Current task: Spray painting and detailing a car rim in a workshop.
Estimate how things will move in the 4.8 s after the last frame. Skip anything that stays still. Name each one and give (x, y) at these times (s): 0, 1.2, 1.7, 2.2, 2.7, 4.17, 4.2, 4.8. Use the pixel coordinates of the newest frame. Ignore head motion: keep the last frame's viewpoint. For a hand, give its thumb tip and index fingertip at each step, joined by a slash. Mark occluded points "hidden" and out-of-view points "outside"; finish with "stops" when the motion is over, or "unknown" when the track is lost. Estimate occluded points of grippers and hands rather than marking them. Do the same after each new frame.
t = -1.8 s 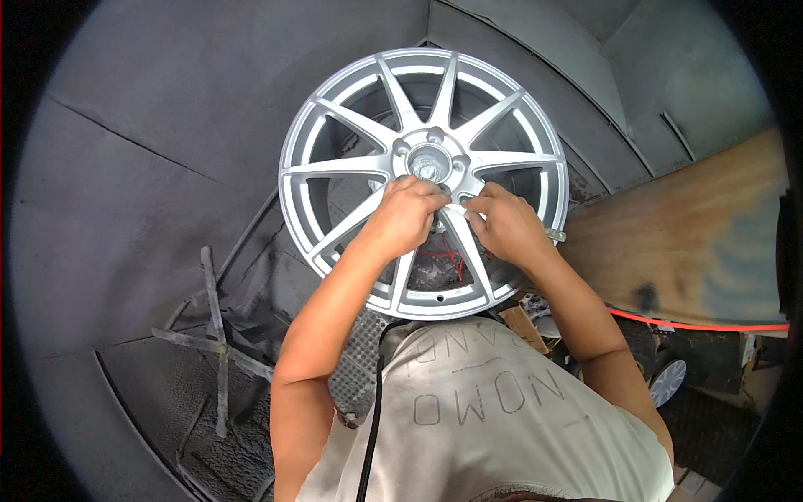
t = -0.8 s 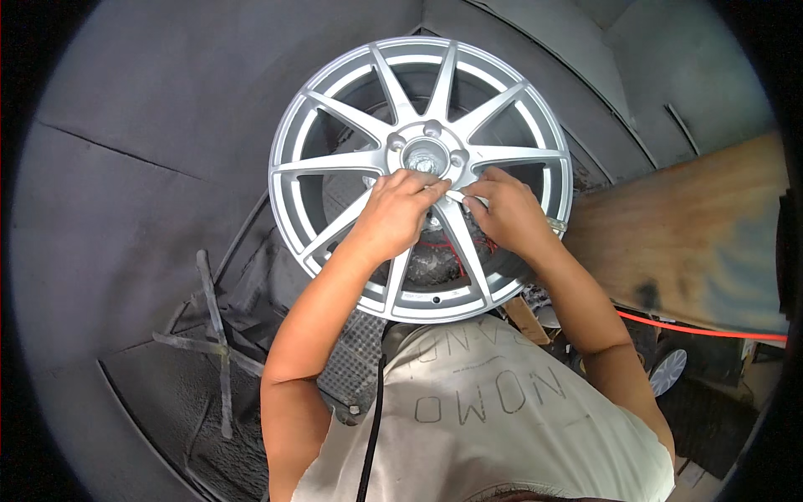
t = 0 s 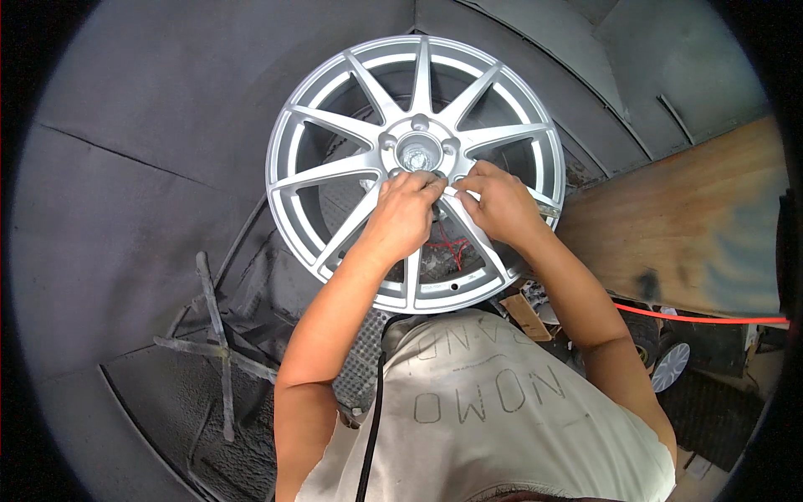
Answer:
slim metal craft knife: (501, 201) (503, 202) (501, 206) (500, 209) (503, 205) (504, 201) (503, 207) (514, 165)
left hand: (424, 205)/(443, 185) (421, 207)/(433, 172) (421, 204)/(433, 172) (421, 205)/(433, 172) (420, 209)/(433, 172) (420, 206)/(433, 172) (419, 206)/(432, 173) (437, 247)/(460, 236)
right hand: (464, 199)/(461, 189) (467, 192)/(465, 186) (465, 197)/(463, 190) (463, 203)/(461, 196) (469, 198)/(465, 190) (467, 201)/(465, 192) (465, 207)/(464, 197) (485, 163)/(481, 155)

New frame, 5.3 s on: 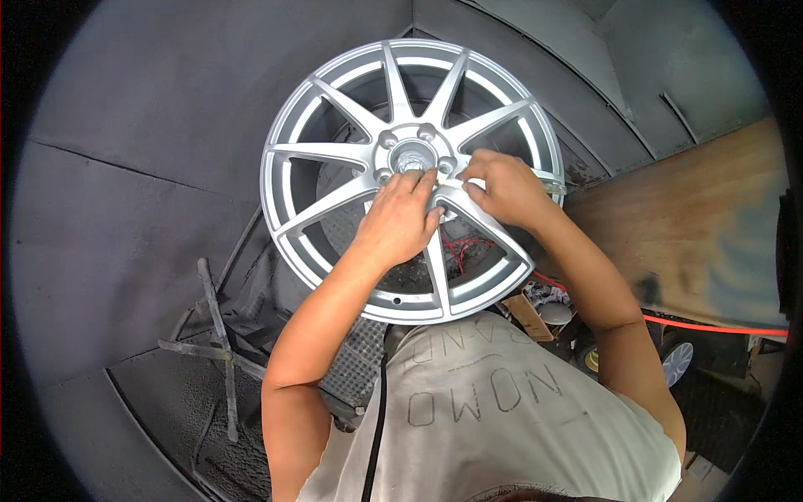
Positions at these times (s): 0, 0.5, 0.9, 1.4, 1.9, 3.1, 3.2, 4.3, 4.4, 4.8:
silver ten-spoke car rim: (413, 162) (413, 165) (412, 166) (415, 167) (401, 173) (399, 178) (399, 178) (402, 172) stops
slim metal craft knife: (502, 186) (500, 196) (499, 190) (533, 185) (493, 159) (490, 169) (489, 166) (457, 112) (450, 109) (456, 115)
left hand: (437, 210)/(432, 170) (438, 215)/(432, 176) (437, 216)/(431, 178) (450, 255)/(461, 234) (447, 270)/(451, 253) (447, 273)/(448, 260) (447, 272)/(449, 258) (499, 228)/(486, 211) stops
right hand: (471, 184)/(467, 178) (468, 199)/(466, 192) (468, 188)/(466, 184) (511, 178)/(508, 169) (463, 169)/(461, 162) (461, 174)/(459, 169) (463, 175)/(462, 170) (439, 132)/(431, 131) stops

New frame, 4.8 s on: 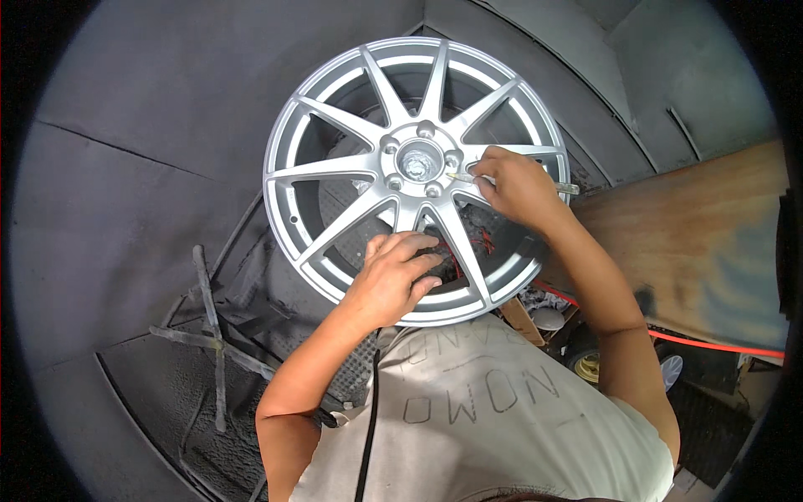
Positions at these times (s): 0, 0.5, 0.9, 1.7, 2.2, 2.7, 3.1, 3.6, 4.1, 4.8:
slim metal craft knife: (513, 182) (514, 180) (512, 181) (509, 173) (508, 139) (501, 126) (498, 129) (499, 138) (502, 141) (454, 93)
right hand: (482, 177)/(478, 172) (481, 179)/(480, 177) (482, 177)/(479, 171) (480, 183)/(478, 176) (483, 140)/(478, 136) (478, 137)/(472, 132) (478, 144)/(472, 139) (476, 149)/(471, 144) (485, 157)/(479, 152) (446, 110)/(439, 109)

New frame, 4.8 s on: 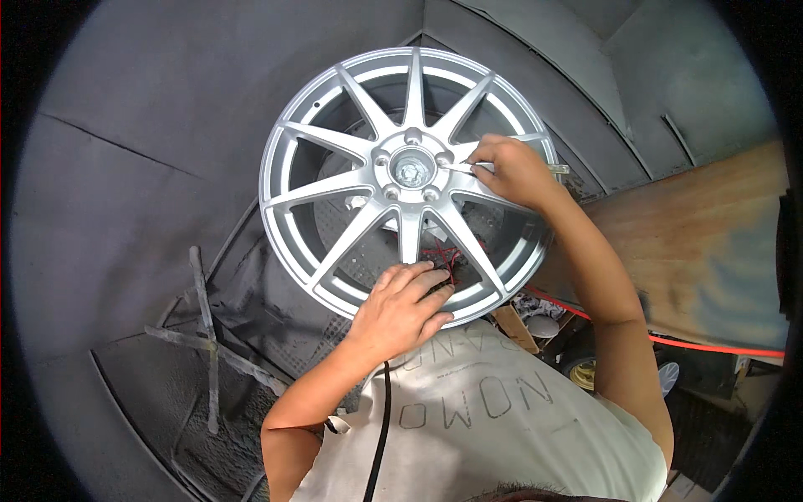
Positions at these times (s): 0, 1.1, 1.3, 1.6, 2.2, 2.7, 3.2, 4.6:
silver ten-spoke car rim: (412, 171) (411, 172) (412, 174) (412, 174) (413, 173) (413, 175) (413, 177) (425, 184)
slim metal craft knife: (506, 168) (514, 174) (506, 171) (512, 175) (515, 184) (510, 185) (509, 185) (532, 156)
right hand: (482, 171)/(479, 164) (491, 181)/(486, 173) (485, 177)/(479, 169) (489, 180)/(485, 172) (488, 185)/(486, 178) (483, 188)/(480, 180) (484, 192)/(480, 185) (514, 166)/(513, 153)

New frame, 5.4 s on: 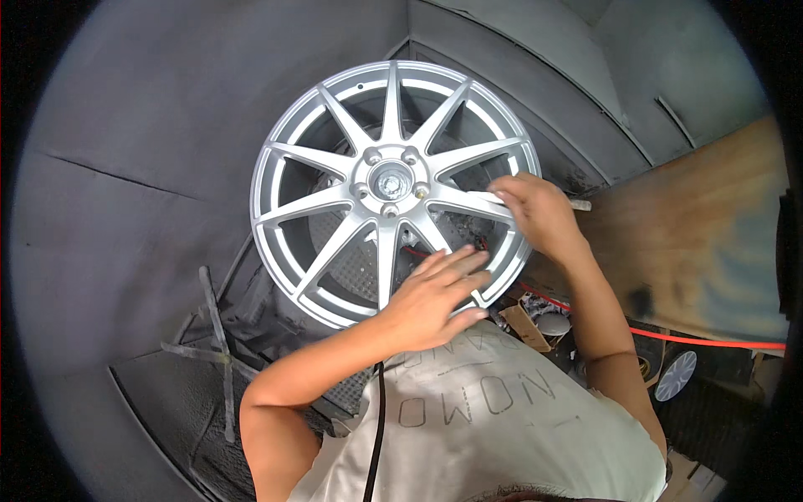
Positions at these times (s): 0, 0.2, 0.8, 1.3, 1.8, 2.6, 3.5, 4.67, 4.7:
silver ten-spoke car rim: (391, 184) (391, 184) (390, 185) (388, 180) (386, 185) (385, 187) (387, 197) (384, 202) (384, 203)
slim metal craft knife: (529, 200) (497, 178) (507, 133) (460, 105) (455, 108) (408, 100) (397, 111) (433, 129) (431, 129)
left hand: (482, 323)/(494, 281) (462, 332)/(464, 287) (453, 320)/(444, 281) (477, 270)/(449, 254) (474, 264)/(447, 253) (519, 193)/(495, 190) (499, 210)/(480, 214) (493, 216)/(473, 219) (493, 216)/(473, 219)
right hand: (502, 194)/(502, 186) (464, 181)/(469, 174) (479, 147)/(478, 139) (450, 133)/(445, 129) (451, 131)/(446, 127) (414, 123)/(407, 122) (407, 130)/(400, 129) (429, 156)/(421, 155) (429, 157)/(421, 155)

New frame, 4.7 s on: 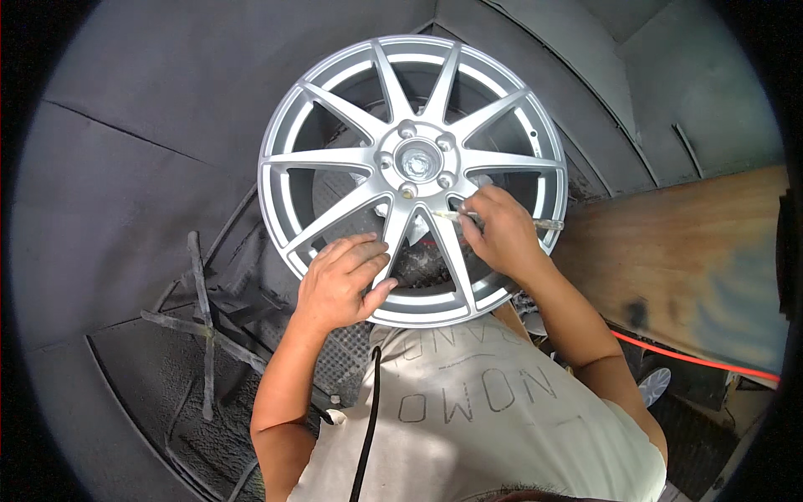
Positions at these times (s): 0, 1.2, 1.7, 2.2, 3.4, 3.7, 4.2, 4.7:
silver ten-spoke car rim: (417, 163) (416, 160) (403, 185) stops
slim metal craft knife: (498, 218) (554, 279) (501, 333) (557, 344) (503, 329) (487, 324) (534, 324) (496, 324)
left hand: (389, 282)/(385, 261) (433, 276)/(434, 217) (446, 409)/(482, 385) (508, 355)/(507, 333) (460, 372)/(445, 364) (440, 396)/(428, 390) (473, 430)/(468, 428) (526, 432)/(526, 427)
right hand: (465, 214)/(467, 205) (566, 255)/(561, 265) (498, 337)/(502, 335) (568, 341)/(562, 340) (545, 296)/(542, 294) (488, 339)/(485, 329) (535, 330)/(536, 322) (494, 331)/(497, 326)

